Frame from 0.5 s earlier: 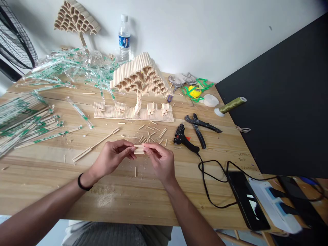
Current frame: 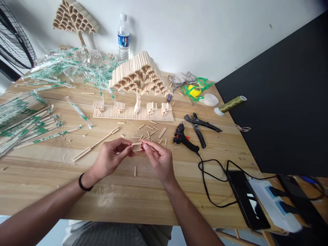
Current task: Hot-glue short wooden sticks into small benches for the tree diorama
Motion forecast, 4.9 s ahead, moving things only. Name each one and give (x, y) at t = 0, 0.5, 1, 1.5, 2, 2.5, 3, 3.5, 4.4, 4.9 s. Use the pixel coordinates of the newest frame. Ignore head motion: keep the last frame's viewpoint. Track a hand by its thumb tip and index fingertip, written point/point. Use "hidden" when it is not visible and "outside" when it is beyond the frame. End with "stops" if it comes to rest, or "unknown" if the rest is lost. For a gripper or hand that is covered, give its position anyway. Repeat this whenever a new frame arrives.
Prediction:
right hand: (144, 145)/(139, 141) (139, 149)/(140, 150) (141, 148)/(142, 153) (151, 141)/(150, 147) (140, 156)/(137, 145) (142, 151)/(142, 155) (154, 145)/(155, 149) (140, 154)/(140, 157) (153, 143)/(155, 142) (160, 139)/(157, 140)

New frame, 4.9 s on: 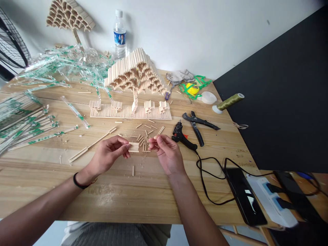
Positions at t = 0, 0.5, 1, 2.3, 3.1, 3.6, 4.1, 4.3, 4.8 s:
right hand: (157, 138)/(155, 139) (156, 141)/(166, 147) (155, 141)/(156, 139) (158, 141)/(160, 127) (161, 135)/(159, 131) (160, 140)/(166, 123) (162, 140)/(167, 130) (159, 139)/(166, 130) (159, 137)/(151, 129)

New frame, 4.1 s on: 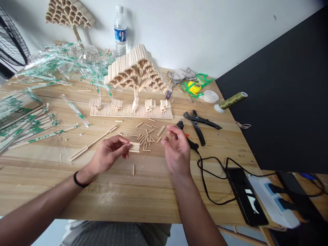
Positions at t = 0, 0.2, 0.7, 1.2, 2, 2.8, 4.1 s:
right hand: (162, 140)/(168, 129) (159, 139)/(167, 129) (159, 136)/(151, 128) (169, 137)/(148, 144) (139, 149)/(138, 149) (141, 148)/(138, 150) (135, 151)/(138, 155)

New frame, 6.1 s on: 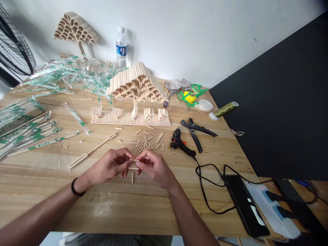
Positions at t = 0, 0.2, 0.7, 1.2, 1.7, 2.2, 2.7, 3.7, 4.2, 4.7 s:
small curved panel of glued wooden sticks: (133, 164) (133, 165) (133, 162) (135, 160) (133, 159) (135, 160) (134, 158) (135, 157) (135, 155) (149, 128)
left hand: (133, 162)/(133, 163) (133, 164)/(130, 168) (132, 160)/(132, 163) (133, 160)/(132, 164) (133, 160)/(132, 163) (134, 160)/(132, 161) (133, 159)/(134, 157) (132, 162)/(135, 155) (131, 158)/(135, 153) (129, 153)/(132, 152)
right hand: (134, 164)/(137, 163) (134, 164)/(137, 165) (135, 161)/(139, 163) (134, 162)/(138, 160) (135, 159)/(137, 161) (136, 160)/(140, 161) (137, 158)/(140, 159) (133, 163)/(132, 153) (135, 161)/(134, 153) (150, 131)/(154, 129)

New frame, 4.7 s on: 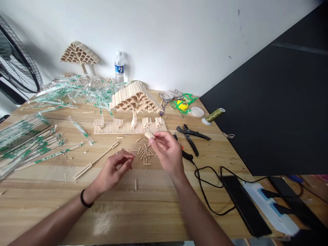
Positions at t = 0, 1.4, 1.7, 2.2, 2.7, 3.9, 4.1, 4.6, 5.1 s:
small curved panel of glued wooden sticks: (150, 136) (151, 117) (147, 114) hidden hidden (141, 112) stops
left hand: (132, 161)/(135, 160) (146, 94)/(143, 75) (146, 103)/(146, 91) (152, 109)/(153, 97) (147, 112)/(154, 99) (161, 105)/(155, 93) (164, 108)/(149, 100) (160, 107)/(149, 97) (158, 105)/(149, 99)
right hand: (150, 139)/(153, 137) (143, 110)/(149, 113) (142, 110)/(148, 114) (142, 111)/(149, 114) (142, 109)/(148, 112) (144, 116)/(149, 112) (144, 116)/(149, 112) (146, 113)/(148, 111) (144, 109)/(146, 110)

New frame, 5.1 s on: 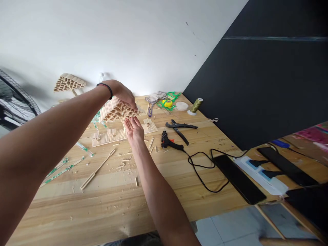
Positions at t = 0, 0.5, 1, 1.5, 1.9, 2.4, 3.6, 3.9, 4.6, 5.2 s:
small curved panel of glued wooden sticks: (128, 120) (132, 122) (137, 146) (130, 153) (132, 153) (134, 155) (135, 157) stops
black hot glue gun: (170, 143) (170, 143) (170, 143) (170, 143) (171, 143) (173, 145) (164, 161) (163, 160) stops
left hand: (139, 111)/(133, 107) (140, 106)/(136, 98) (138, 151)/(137, 137) (131, 158)/(131, 150) (133, 158)/(132, 151) (134, 160)/(133, 150) (136, 162)/(135, 153) stops
right hand: (130, 116)/(133, 117) (132, 120)/(135, 120) (140, 149)/(142, 147) (153, 152)/(151, 149) (171, 148)/(170, 143) (163, 148)/(164, 152) (155, 168)/(151, 166) (153, 166)/(151, 164) (153, 164)/(154, 168) (153, 163)/(156, 167)

